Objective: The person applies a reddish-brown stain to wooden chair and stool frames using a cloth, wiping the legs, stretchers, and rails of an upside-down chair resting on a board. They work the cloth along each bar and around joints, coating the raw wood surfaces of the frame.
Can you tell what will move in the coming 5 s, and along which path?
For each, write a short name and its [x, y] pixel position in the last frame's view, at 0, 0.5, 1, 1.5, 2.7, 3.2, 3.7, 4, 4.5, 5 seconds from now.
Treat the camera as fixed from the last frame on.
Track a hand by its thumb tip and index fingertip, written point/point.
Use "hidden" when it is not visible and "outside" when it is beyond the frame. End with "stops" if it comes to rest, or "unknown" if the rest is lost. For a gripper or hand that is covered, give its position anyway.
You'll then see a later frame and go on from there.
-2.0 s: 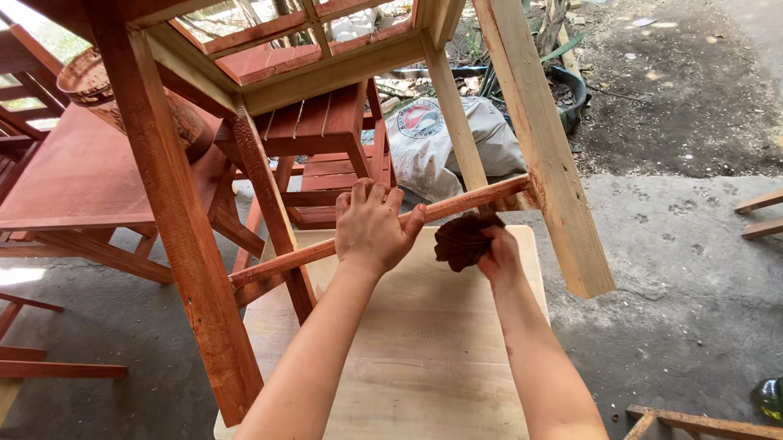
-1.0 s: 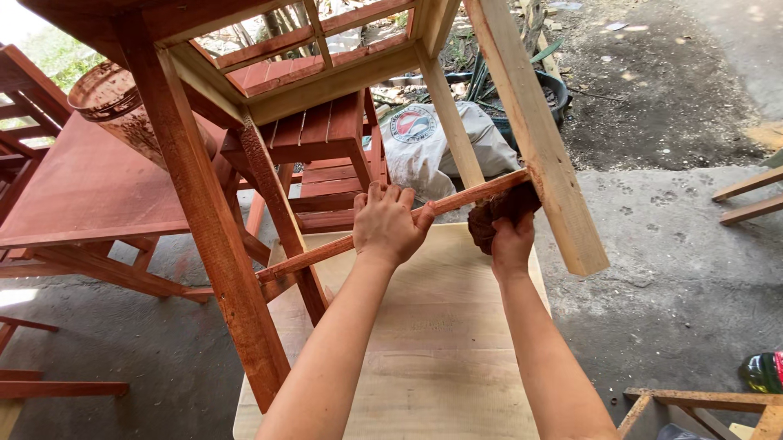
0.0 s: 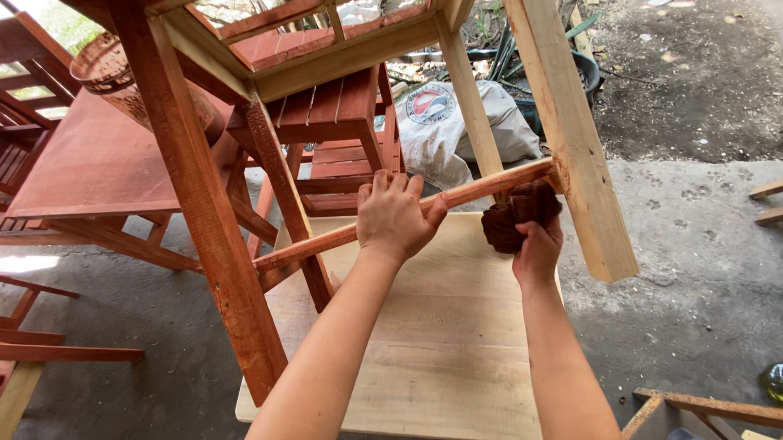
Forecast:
dark brown staining cloth: [516, 216] [505, 212] [562, 217] [502, 223] [520, 231] [506, 226] [507, 227] [514, 246] [609, 243] [607, 58]
partly stained wooden stool frame: [361, 128] [361, 131] [357, 130] [363, 134] [366, 143] [365, 145] [368, 145] [366, 141] [351, 107] [354, 89]
left hand: [442, 198]/[414, 186] [439, 199]/[409, 189] [442, 195]/[416, 193] [439, 200]/[408, 197] [437, 200]/[408, 200] [437, 202]/[409, 196] [441, 201]/[410, 203] [439, 199]/[409, 201] [433, 193]/[419, 175] [546, 116]/[512, 78]
right hand: [521, 226]/[538, 188] [533, 195]/[534, 184] [607, 200]/[574, 189] [495, 202]/[518, 189] [495, 241]/[504, 213] [481, 224]/[488, 193] [482, 220]/[485, 204] [495, 262]/[502, 254] [624, 225]/[624, 213] outside

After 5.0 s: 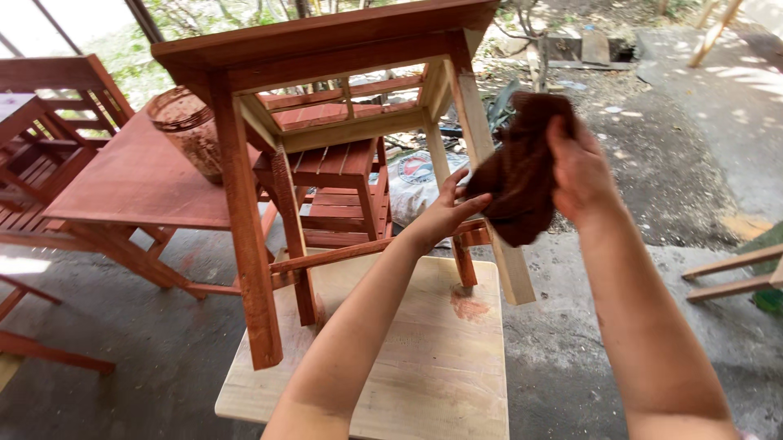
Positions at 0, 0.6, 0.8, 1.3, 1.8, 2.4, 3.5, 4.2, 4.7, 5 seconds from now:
dark brown staining cloth: [522, 167] [405, 173] [383, 159] [408, 190] [489, 164] [495, 185] [471, 112] [548, 283] [500, 204] [472, 97]
left hand: [486, 198]/[469, 169] [380, 205]/[380, 199] [391, 221]/[368, 188] [391, 199]/[391, 174] [442, 190]/[428, 162] [424, 217]/[404, 191] [416, 223]/[393, 198] [409, 218]/[390, 198] [415, 226]/[397, 206] [412, 225]/[394, 204]
right hand: [557, 123]/[544, 113] [430, 111]/[422, 112] [409, 103]/[388, 109] [443, 180]/[439, 195] [516, 141]/[497, 132] [470, 198]/[494, 173] [461, 123]/[470, 101] [532, 279]/[547, 257] [486, 202]/[498, 191] [457, 96]/[477, 89]

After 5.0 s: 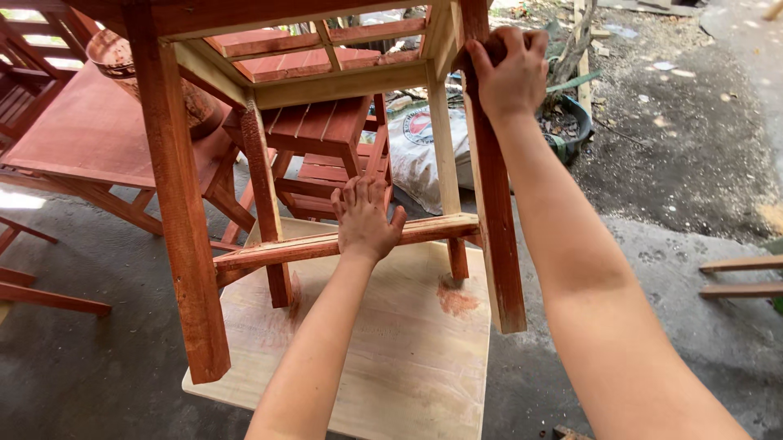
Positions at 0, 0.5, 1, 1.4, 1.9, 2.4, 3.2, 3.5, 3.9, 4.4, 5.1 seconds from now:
dark brown staining cloth: [489, 51] [516, 234] [519, 260] [500, 69] outside [501, 67] [510, 133] [502, 8] [490, 47] [517, 261] [532, 225]
partly stained wooden stool frame: [340, 128] [341, 144] [338, 142] [335, 130] [337, 122] [337, 129] [337, 130] [336, 125] [337, 130] [336, 145] [337, 142]
left hand: [401, 209]/[382, 182] [404, 205]/[388, 178] [411, 208]/[391, 183] [407, 209]/[385, 184] [391, 204]/[368, 182] [404, 203]/[384, 183] [423, 215]/[402, 193] [417, 217]/[395, 194] [415, 211]/[395, 191] [418, 203]/[398, 185] [432, 207]/[411, 186]
right hand: [470, 49]/[498, 40] [489, 239]/[509, 222] [505, 256]/[520, 247] [482, 63]/[501, 53] outside [468, 111]/[477, 54] [501, 148]/[507, 113] [478, 14]/outside [486, 83]/[494, 14] [503, 268]/[521, 239] [514, 212]/[538, 192]

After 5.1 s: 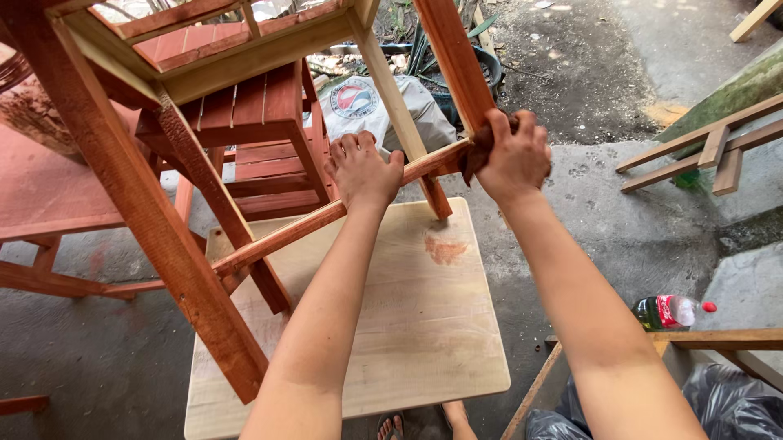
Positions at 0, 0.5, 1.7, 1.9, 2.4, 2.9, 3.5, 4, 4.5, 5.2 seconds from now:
dark brown staining cloth: [492, 147] [513, 216] [433, 28] outside [422, 3] [464, 112] outside [434, 52] [503, 209] [476, 162]
partly stained wooden stool frame: [279, 110] [282, 113] [276, 97] [275, 93] [277, 98] [277, 101] [274, 94] [278, 104] [277, 109] [268, 112]
left hand: [394, 157]/[366, 142] [390, 156]/[362, 143] [363, 152]/[348, 151] [366, 154]/[349, 151] [368, 154]/[348, 151] [368, 149]/[350, 148] [364, 157]/[340, 151] [368, 160]/[347, 153] [373, 153]/[353, 150] [366, 158]/[346, 154]
right hand: [473, 140]/[490, 113] [503, 225]/[522, 187] [431, 35]/outside outside [414, 37]/[394, 0] [459, 135]/[448, 111] outside [426, 73]/[422, 45] [498, 214]/[505, 198] [466, 175]/[479, 146]

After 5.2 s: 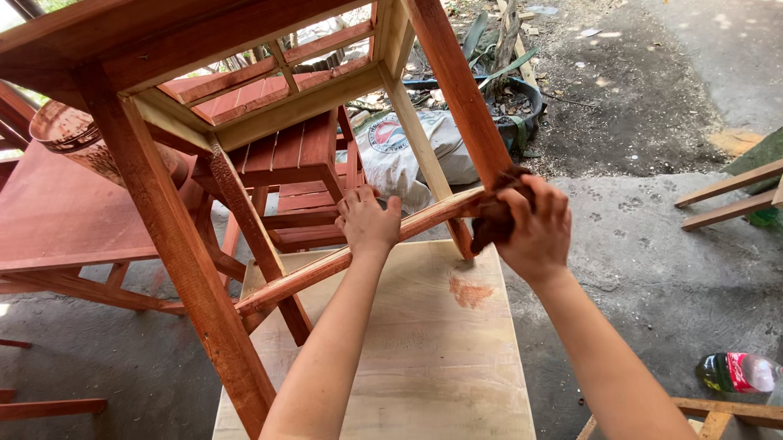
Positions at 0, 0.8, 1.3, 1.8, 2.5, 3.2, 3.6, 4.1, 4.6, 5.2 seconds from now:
dark brown staining cloth: [502, 210] [451, 100] outside [477, 131] [481, 156] [415, 26] [467, 133] [519, 266] [574, 240] [552, 222]
left hand: [394, 200]/[376, 195] [390, 210]/[363, 202] [390, 211]/[372, 203] [396, 207]/[377, 199] [389, 205]/[368, 204] [392, 216]/[376, 212] [392, 210]/[375, 209] [380, 193]/[364, 179] [439, 89]/[432, 87] [449, 93]/[445, 85]
right hand: [492, 222]/[504, 195] [466, 89]/[458, 63] outside [489, 138]/[484, 117] [490, 160]/[490, 143] [417, 19]/[411, 3] [476, 143]/[479, 127] [526, 268]/[520, 248] [579, 236]/[572, 218] [559, 219]/[552, 202]

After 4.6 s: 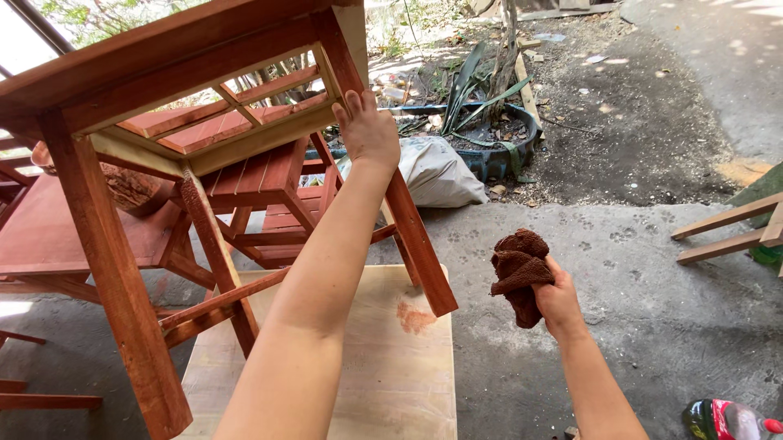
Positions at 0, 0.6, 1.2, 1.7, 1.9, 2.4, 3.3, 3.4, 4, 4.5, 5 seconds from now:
dark brown staining cloth: [520, 274] [498, 255] [424, 195] [392, 71] [385, 45] [394, 39] [399, 58] [405, 74] [445, 208] [491, 307] [472, 217]
partly stained wooden stool frame: [251, 183] [254, 177] [260, 165] [267, 171] [271, 169] [273, 168] [274, 170] [272, 169] [265, 176] [275, 169] [276, 162]
left hand: [386, 126]/[381, 124] [398, 129]/[396, 122] [232, 166]/[218, 157] [137, 203]/[94, 185] [148, 202]/[105, 186] [149, 202]/[111, 188] [157, 200]/[116, 183] [155, 200]/[115, 184] [148, 198]/[128, 184] [306, 229]/[293, 201] [328, 245]/[335, 234]
right hand: [524, 270]/[519, 252] [505, 251]/[500, 235] [410, 203]/[428, 159] [372, 68]/[391, 38] [355, 55]/[384, 24] [365, 46]/[384, 23] [372, 56]/[402, 22] [380, 73]/[405, 39] [439, 216]/[455, 161] [476, 299]/[500, 244] [466, 209]/[476, 189]

